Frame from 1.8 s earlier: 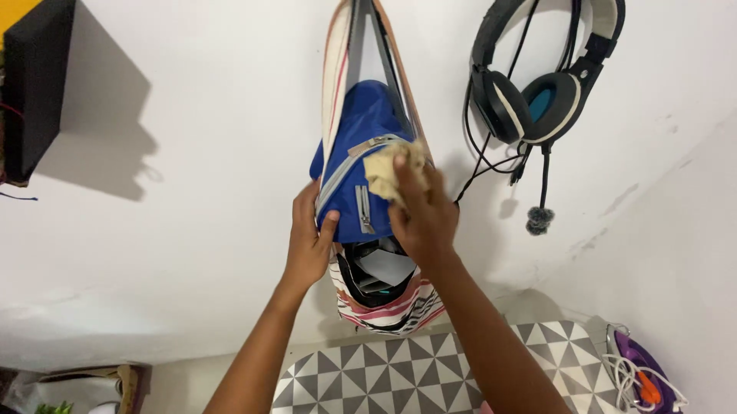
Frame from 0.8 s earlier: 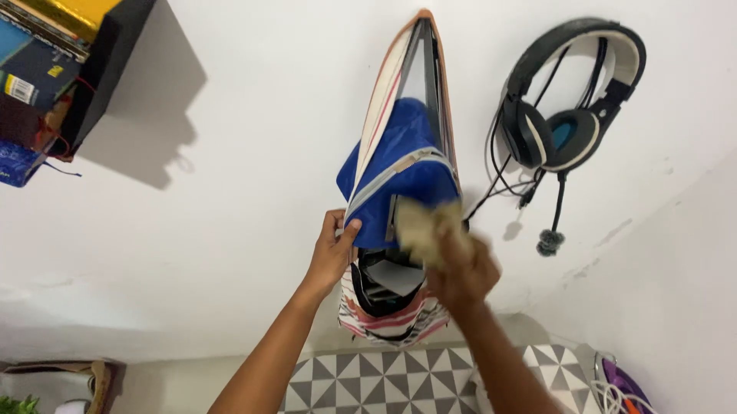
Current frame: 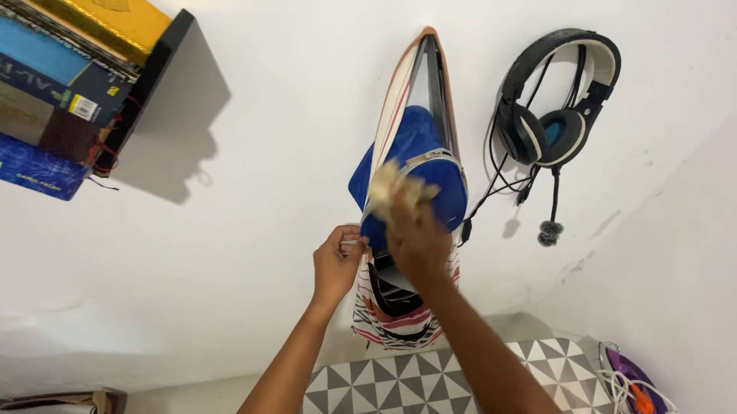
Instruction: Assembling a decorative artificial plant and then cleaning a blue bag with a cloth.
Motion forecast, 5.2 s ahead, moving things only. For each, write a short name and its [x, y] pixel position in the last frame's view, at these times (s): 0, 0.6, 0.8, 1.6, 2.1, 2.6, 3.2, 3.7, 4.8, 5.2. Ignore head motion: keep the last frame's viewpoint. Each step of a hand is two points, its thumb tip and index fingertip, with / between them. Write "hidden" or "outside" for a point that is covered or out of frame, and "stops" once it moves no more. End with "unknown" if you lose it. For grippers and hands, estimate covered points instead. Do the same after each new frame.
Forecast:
beige cleaning cloth: [395, 192] [378, 227] [360, 270] [406, 223] [430, 294] [462, 381] [473, 378] stops
patterned woven tote bag with pink stripes: [397, 320] [397, 320] [380, 307] [388, 316] [396, 325] [425, 303] [425, 303] [406, 302] [399, 386] [385, 385]
left hand: [363, 240]/[361, 231] [342, 258]/[357, 247] [339, 256]/[355, 259] [346, 271]/[364, 272] [362, 296]/[378, 300] [390, 404]/[388, 409] [381, 87]/[358, 65] [357, 71]/[358, 65] outside outside
right hand: [395, 223]/[398, 192] [378, 251]/[385, 219] [374, 283]/[370, 250] [404, 244]/[414, 214] [430, 305]/[431, 277] [478, 385]/[474, 371] [442, 93]/[453, 78] [485, 79]/[479, 80] [446, 405]/[449, 373] outside/[433, 406]

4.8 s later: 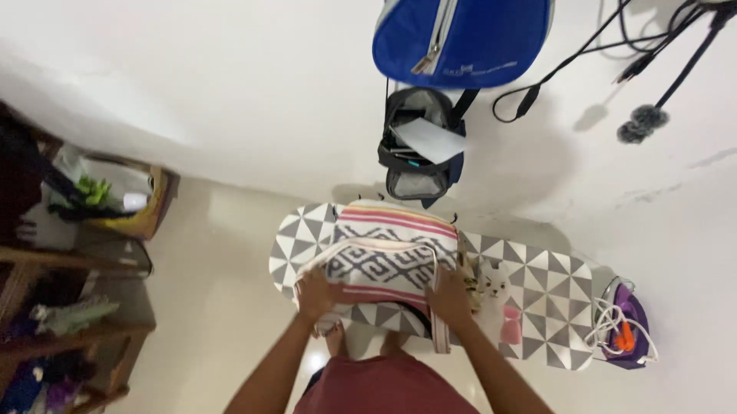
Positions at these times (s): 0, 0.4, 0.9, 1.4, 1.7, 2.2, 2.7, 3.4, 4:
blue zip bag with grey strap: [463, 32] [463, 32] [463, 32] [463, 32] outside outside outside outside outside
patterned woven tote bag with pink stripes: [389, 255] [378, 251] [355, 250] [343, 236] stops
left hand: [345, 279]/[319, 260] [315, 287]/[313, 282] [302, 236]/[288, 222] outside outside outside outside outside outside
right hand: [424, 282]/[438, 258] [396, 300]/[413, 281] [409, 242]/[414, 241] outside outside outside outside outside outside

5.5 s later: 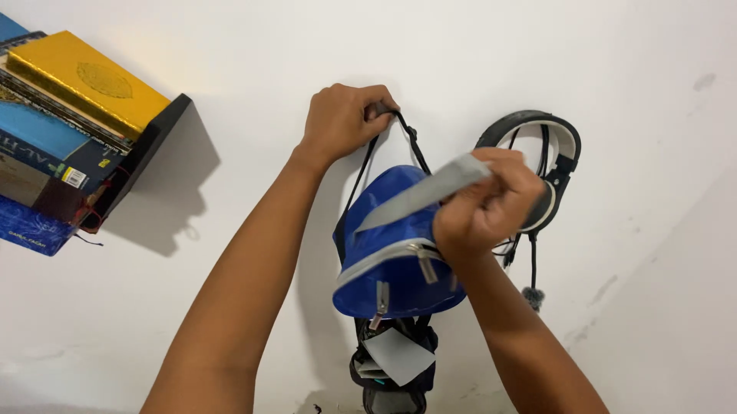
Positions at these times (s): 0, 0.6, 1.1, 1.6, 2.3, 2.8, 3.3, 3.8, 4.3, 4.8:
blue zip bag with grey strap: [394, 244] outside outside outside outside stops
left hand: [389, 119]/[391, 112] [406, 147]/[401, 115] outside outside outside outside outside outside outside outside
right hand: [482, 169]/[484, 167] [525, 296]/[553, 287] outside outside outside outside outside outside outside outside

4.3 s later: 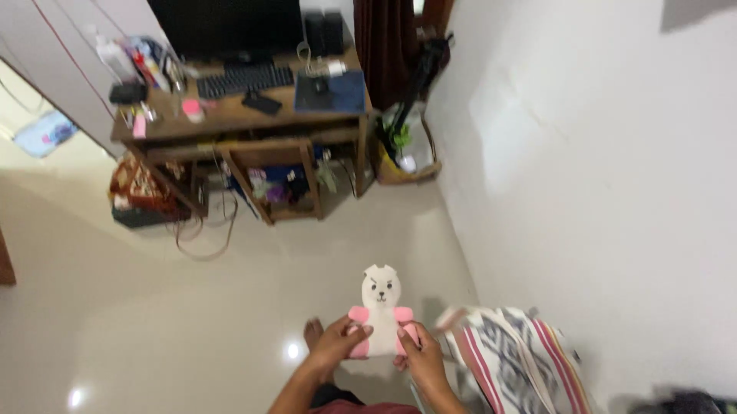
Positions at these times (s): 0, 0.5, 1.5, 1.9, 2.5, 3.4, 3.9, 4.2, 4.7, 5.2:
white and pink plush toy: [381, 313] [313, 202] [340, 97] stops
left hand: [367, 325]/[371, 321] [295, 220]/[300, 228] [311, 135]/[310, 135] [327, 171]/[332, 179] [383, 230]/[388, 249] outside outside outside outside outside
right hand: [400, 331]/[397, 327] [331, 229]/[332, 225] [359, 123]/[361, 123] [394, 172]/[388, 176] [414, 339]/[421, 315] outside outside outside outside outside

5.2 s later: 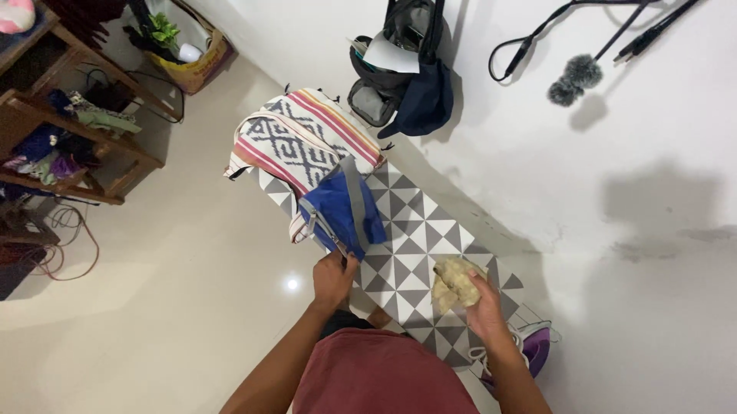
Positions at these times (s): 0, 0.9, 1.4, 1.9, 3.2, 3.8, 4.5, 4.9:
blue zip bag with grey strap: [343, 214] [381, 211] [398, 228] [391, 202] [402, 222] [409, 219] [363, 254] [269, 310]
beige cleaning cloth: [455, 283] [406, 238] [445, 197] [403, 218] [420, 237] [417, 278] [426, 274] [304, 348]
left hand: [354, 255]/[344, 262] [372, 241]/[369, 257] [380, 246]/[369, 258] [376, 220]/[373, 233] [375, 224]/[368, 234] [383, 237]/[378, 245] [337, 279]/[337, 291] [243, 353]/[256, 364]
right hand: [470, 272]/[462, 262] [412, 266]/[395, 256] [439, 191]/[444, 175] [406, 237]/[406, 210] [425, 253]/[420, 237] [421, 294]/[405, 272] [419, 260]/[430, 245] [298, 348]/[310, 332]

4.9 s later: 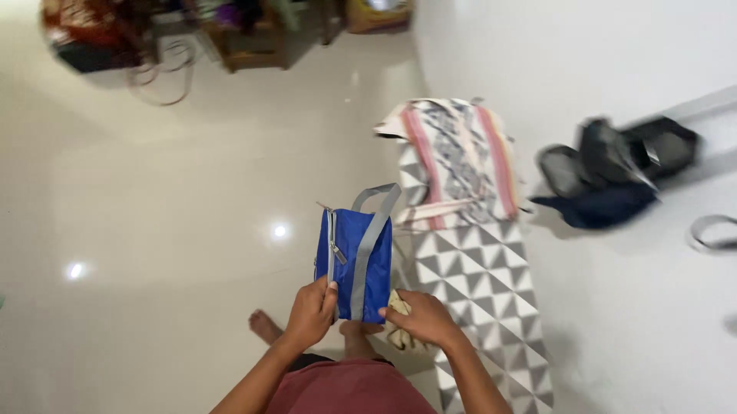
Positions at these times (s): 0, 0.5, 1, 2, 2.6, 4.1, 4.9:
blue zip bag with grey strap: [356, 262] [252, 252] [254, 184] [271, 174] [278, 183] [288, 185] [262, 148]
beige cleaning cloth: [401, 320] [302, 255] [279, 142] [265, 136] [263, 137] [271, 116] [288, 111]
left hand: [335, 284]/[336, 300] [260, 278]/[269, 287] [274, 192]/[286, 195] [255, 155]/[254, 165] [263, 150]/[267, 157] [264, 155]/[269, 169] [245, 155]/[245, 163]
right hand: [381, 314]/[389, 306] [296, 253]/[293, 238] [273, 159]/[266, 157] [272, 143]/[258, 131] [268, 146]/[263, 132] [267, 105]/[271, 115] [285, 84]/[284, 90]

